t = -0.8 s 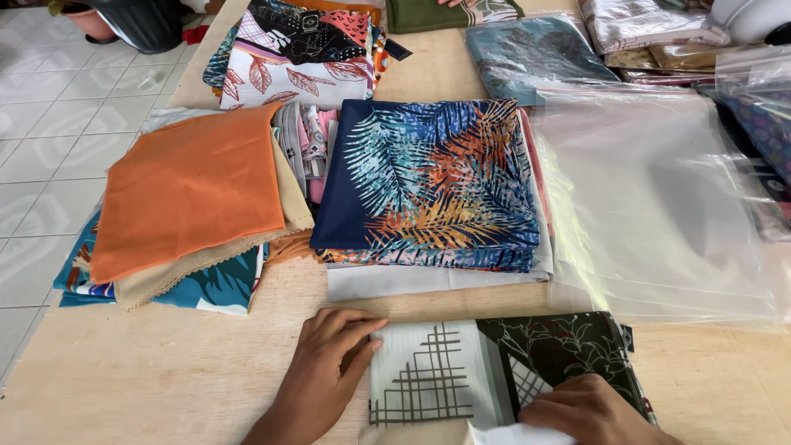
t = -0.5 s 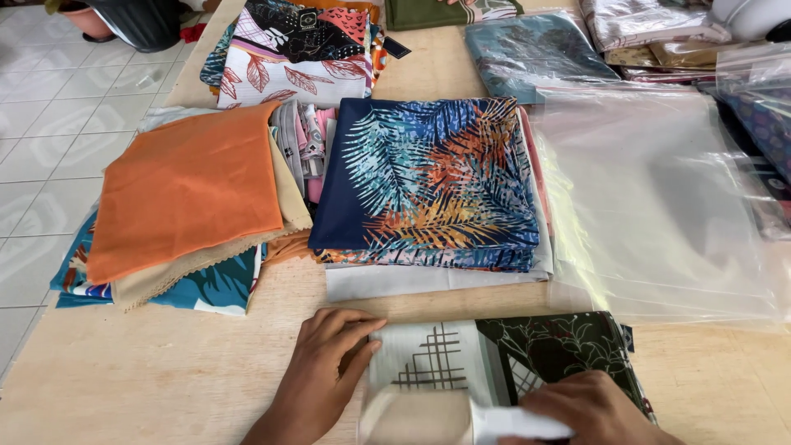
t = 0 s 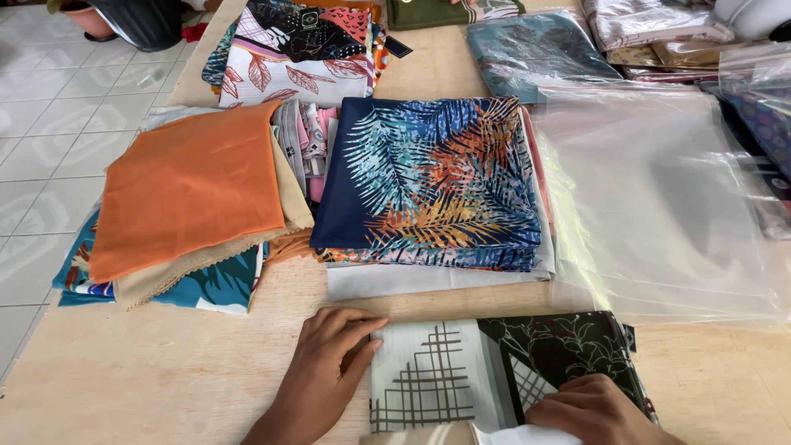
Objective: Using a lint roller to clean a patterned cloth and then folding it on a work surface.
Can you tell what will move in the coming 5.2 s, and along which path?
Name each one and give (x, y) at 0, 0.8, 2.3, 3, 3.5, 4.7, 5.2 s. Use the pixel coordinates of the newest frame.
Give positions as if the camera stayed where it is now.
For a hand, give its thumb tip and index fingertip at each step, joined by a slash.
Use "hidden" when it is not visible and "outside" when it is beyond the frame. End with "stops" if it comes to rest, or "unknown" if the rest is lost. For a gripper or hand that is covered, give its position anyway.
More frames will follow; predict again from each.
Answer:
lint roller with white handle: (460, 436) (459, 440) (463, 441) (461, 438) (477, 442) (463, 439) (465, 415)
right hand: outside/(535, 426) outside/(537, 431) outside/(535, 432) outside/(541, 434) outside/(540, 429) outside/(538, 426) (516, 435)/(531, 416)

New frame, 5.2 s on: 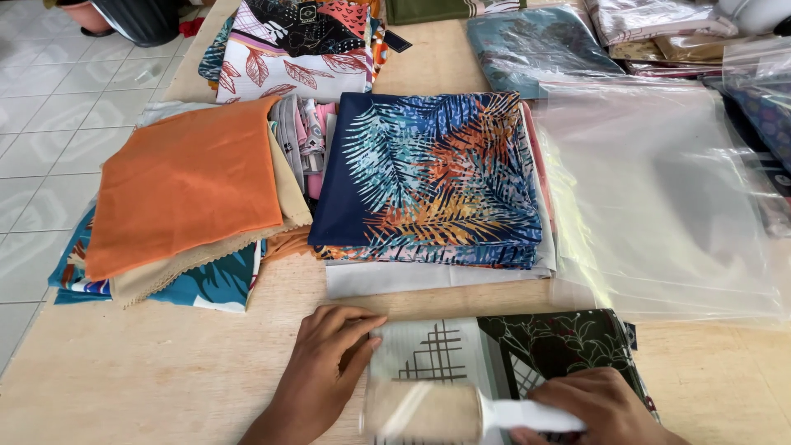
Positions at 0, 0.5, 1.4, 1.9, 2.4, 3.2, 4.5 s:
lint roller with white handle: (465, 413) (458, 431) (465, 429) (460, 423) (459, 431) (483, 438) (574, 252)
left hand: (378, 343)/(387, 319) (377, 342)/(387, 320) (377, 342)/(389, 318) (378, 343)/(388, 318) (378, 343)/(388, 319) (377, 343)/(387, 319) (424, 416)/(417, 331)
right hand: (516, 433)/(532, 414) (529, 442)/(533, 427) (521, 443)/(537, 426) (507, 439)/(547, 425) outside/(541, 431) outside/(546, 439) (634, 319)/(629, 335)

